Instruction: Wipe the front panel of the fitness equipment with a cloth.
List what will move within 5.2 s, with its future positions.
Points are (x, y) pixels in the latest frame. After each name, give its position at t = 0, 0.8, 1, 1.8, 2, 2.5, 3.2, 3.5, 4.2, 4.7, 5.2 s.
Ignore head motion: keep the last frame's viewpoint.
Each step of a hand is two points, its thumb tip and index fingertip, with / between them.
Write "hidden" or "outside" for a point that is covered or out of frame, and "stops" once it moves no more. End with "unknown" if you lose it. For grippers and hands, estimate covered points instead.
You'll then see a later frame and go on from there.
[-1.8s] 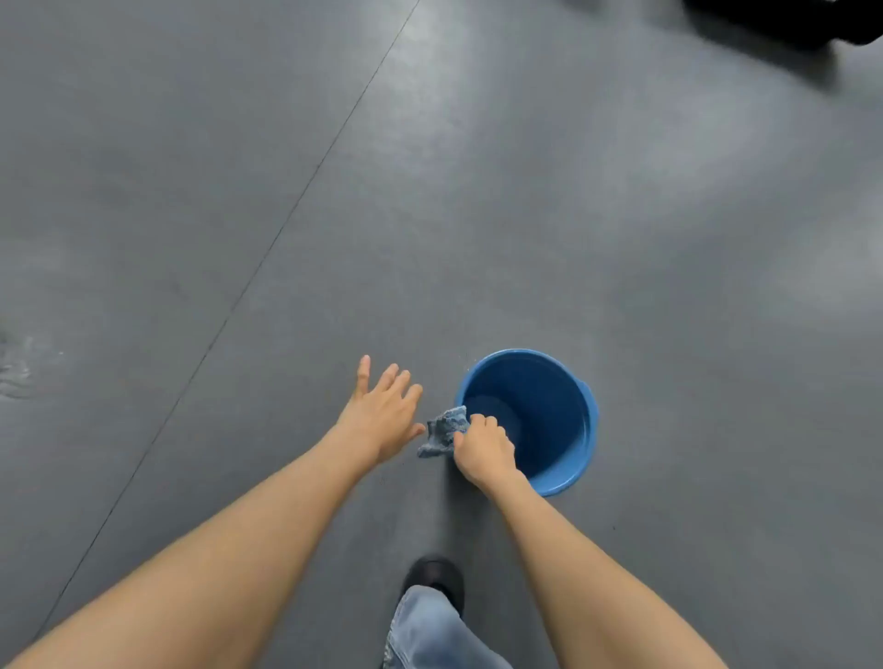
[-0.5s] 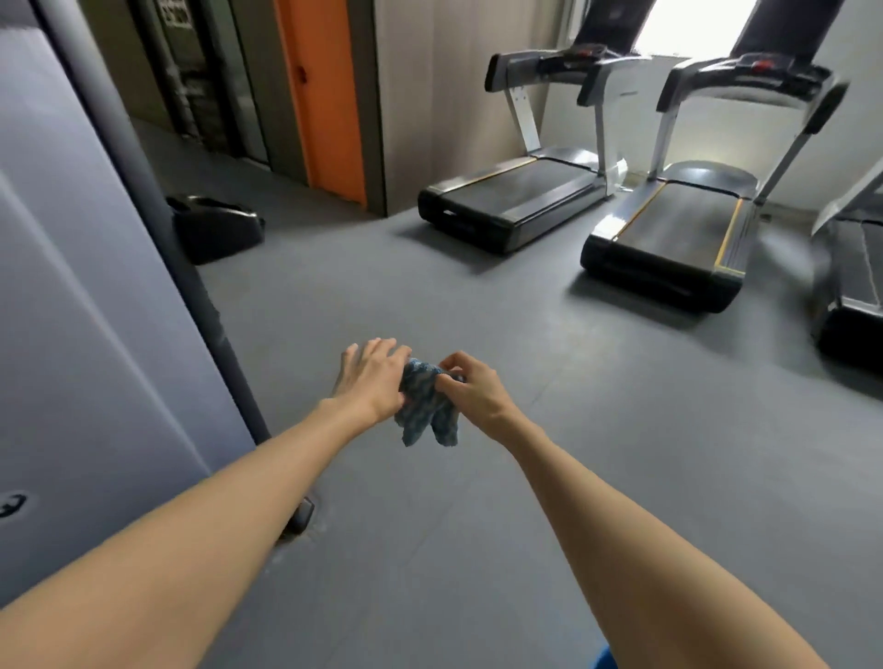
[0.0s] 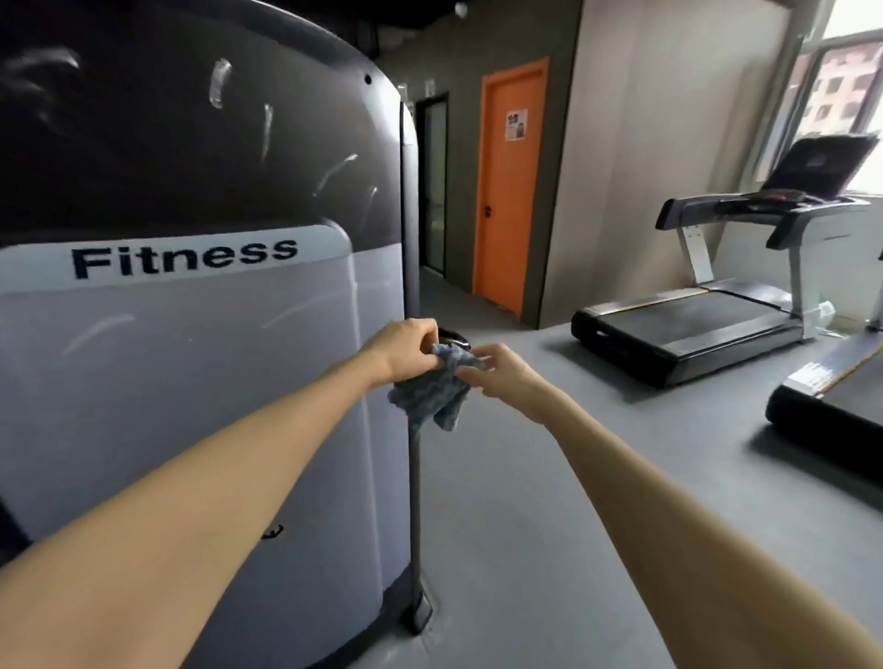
blue patterned cloth: (435, 385) (374, 266) (369, 264) (368, 275) (367, 280) (377, 261) (372, 275) (363, 282) (400, 259) (341, 269) (317, 267)
left hand: (442, 359)/(431, 352) (308, 270)/(317, 250) (356, 271)/(346, 245) (355, 276)/(359, 255) (352, 273)/(360, 255) (323, 267)/(332, 251) (314, 263)/(324, 237) (313, 262)/(324, 237) (312, 263)/(326, 235) (278, 275)/(287, 236) (253, 290)/(240, 249)
right hand: (459, 370)/(465, 364) (394, 258)/(387, 243) (383, 253)/(380, 240) (378, 257)/(357, 259) (373, 272)/(355, 263) (376, 275)/(384, 259) (362, 291)/(356, 267) (347, 294)/(347, 269) (392, 261)/(406, 246) (324, 281)/(314, 255) (299, 274)/(281, 257)

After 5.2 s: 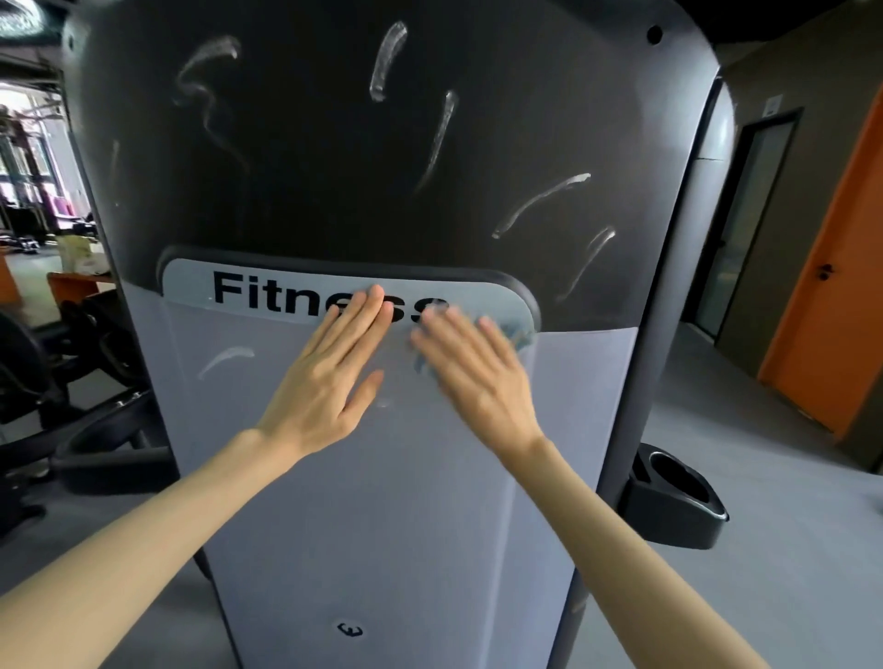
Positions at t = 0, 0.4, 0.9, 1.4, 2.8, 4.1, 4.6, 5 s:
blue patterned cloth: (476, 348) (472, 337) (499, 302) (446, 281) (505, 326) (582, 480) (598, 458) (597, 355)
left hand: (379, 360)/(381, 302) (373, 357)/(382, 302) (376, 361)/(384, 304) (306, 364)/(303, 307) (323, 367)/(308, 311) (376, 363)/(306, 314) stops
right hand: (449, 351)/(427, 322) (446, 341)/(428, 309) (467, 315)/(459, 271) (421, 294)/(400, 260) (473, 343)/(449, 317) (568, 467)/(589, 458) (584, 445)/(605, 429) (580, 342)/(626, 331)

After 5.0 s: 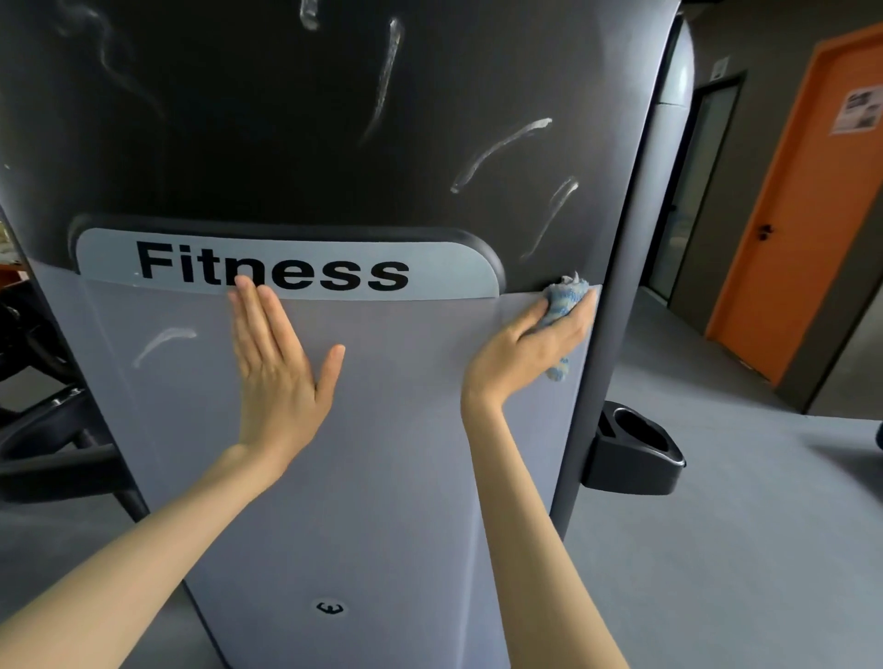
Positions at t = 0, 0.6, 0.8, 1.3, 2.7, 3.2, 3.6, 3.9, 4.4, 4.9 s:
blue patterned cloth: (563, 314) (530, 351) (479, 416) (399, 423) (220, 267) (121, 247) (159, 376) (172, 289) (132, 269) (218, 266)
left hand: (334, 336)/(253, 288) (334, 338)/(257, 288) (333, 336)/(258, 286) (336, 354)/(261, 288) (108, 309)/(105, 248) (73, 317)/(59, 258) (90, 336)/(73, 267) (92, 337)/(69, 265) (100, 328)/(62, 264) (114, 333)/(85, 273)
right hand: (546, 302)/(591, 289) (511, 355)/(540, 316) (467, 430)/(448, 394) (402, 429)/(358, 417) (218, 285)/(170, 239) (112, 270)/(66, 225) (143, 397)/(122, 384) (186, 308)/(126, 271) (143, 296)/(91, 240) (218, 273)/(212, 218)

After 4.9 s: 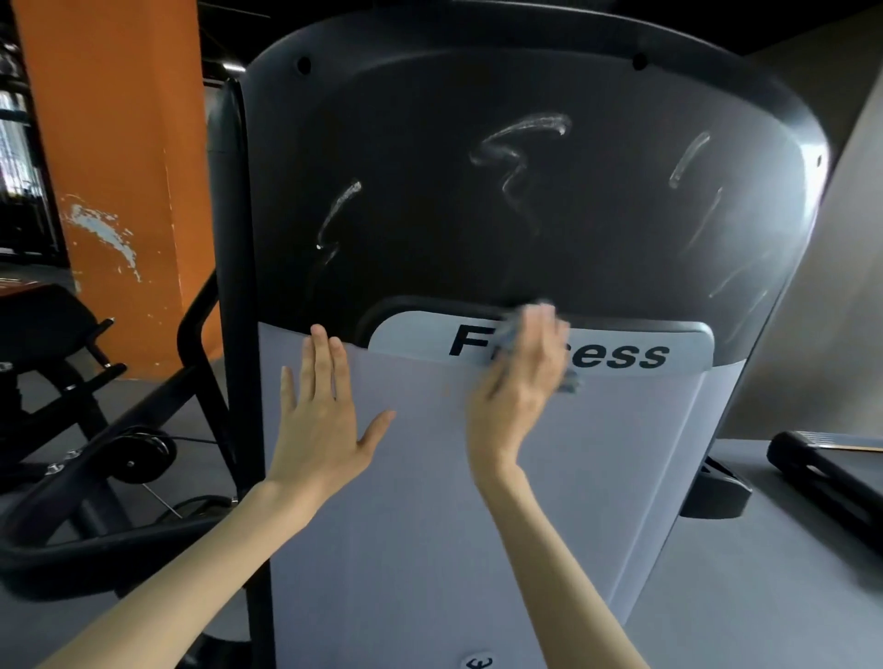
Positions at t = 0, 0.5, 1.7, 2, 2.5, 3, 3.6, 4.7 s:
blue patterned cloth: (531, 348) (651, 364) (530, 461) (657, 390) (625, 398) (494, 356) (420, 353) (299, 367)
left hand: (390, 404)/(333, 343) (383, 410)/(332, 347) (379, 412)/(329, 346) (385, 408)/(329, 343) (379, 404)/(330, 343) (358, 407)/(331, 338) (341, 398)/(330, 336) (229, 402)/(240, 342)
right hand: (519, 352)/(537, 309) (639, 373)/(671, 344) (531, 471)/(496, 447) (641, 399)/(681, 375) (611, 404)/(643, 370) (488, 370)/(460, 333) (420, 376)/(381, 328) (299, 401)/(264, 364)

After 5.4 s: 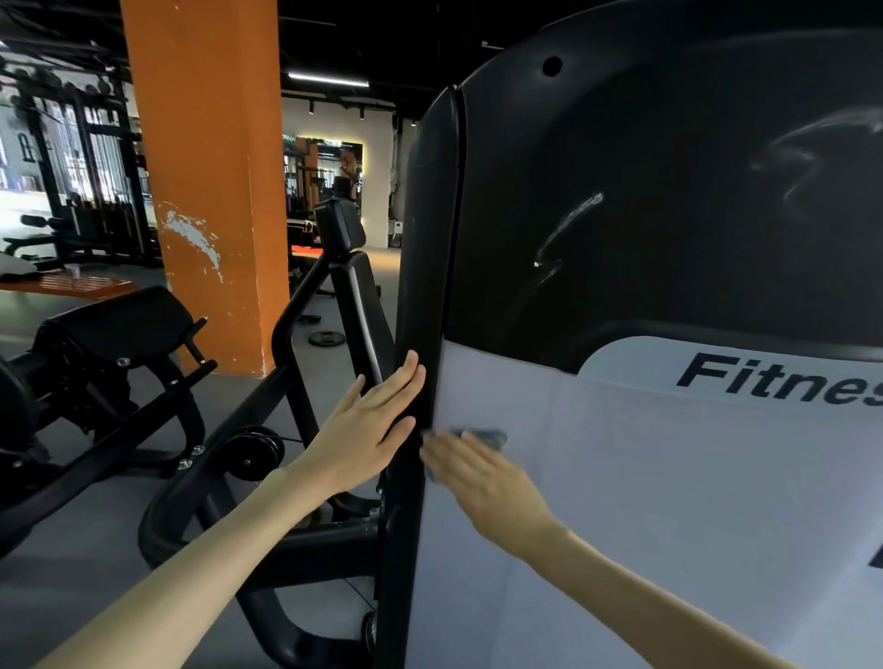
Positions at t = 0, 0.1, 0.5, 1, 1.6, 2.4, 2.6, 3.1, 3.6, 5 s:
blue patterned cloth: (462, 448) (462, 475) (501, 463) (521, 490) (628, 427) (503, 504) (479, 500) (482, 492) (491, 502) (501, 501)
left hand: (413, 420)/(423, 364) (412, 418)/(422, 363) (445, 426)/(429, 359) (465, 434)/(457, 368) (506, 451)/(509, 384) (436, 478)/(423, 422) (426, 487)/(421, 431) (443, 505)/(425, 446) (479, 520)/(453, 494) (476, 492)/(479, 475)
right hand: (481, 482)/(439, 442) (485, 515)/(439, 476) (519, 499)/(473, 452) (539, 511)/(495, 480) (640, 437)/(600, 405) (507, 545)/(475, 504) (495, 528)/(455, 489) (483, 493)/(463, 470) (487, 483)/(471, 466) (518, 521)/(523, 488)

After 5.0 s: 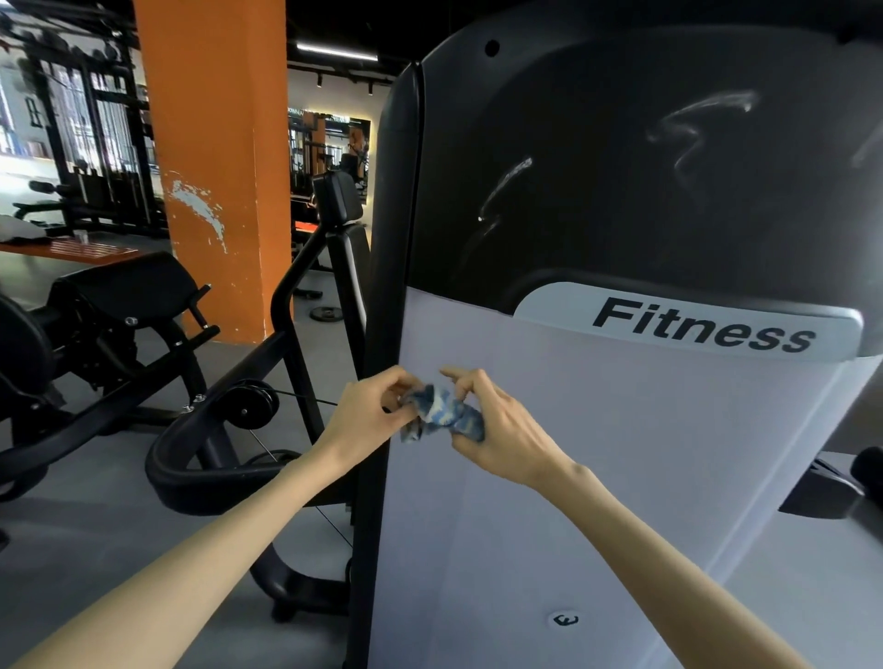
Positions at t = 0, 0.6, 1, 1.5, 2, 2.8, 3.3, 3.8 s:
blue patterned cloth: (441, 412) (460, 373) (447, 364) (433, 425) (423, 465) (515, 375) (544, 385) (538, 426)
left hand: (423, 407)/(425, 392) (384, 386)/(396, 350) (374, 402)/(390, 346) (368, 398)/(386, 347) (371, 402)/(390, 347) (399, 434)/(423, 379) (440, 439)/(465, 381) (450, 440)/(465, 378)
right hand: (453, 428)/(458, 400) (474, 401)/(438, 358) (442, 383)/(419, 339) (446, 452)/(398, 422) (439, 489)/(395, 459) (504, 389)/(485, 367) (535, 396)/(516, 370) (542, 436)/(514, 417)

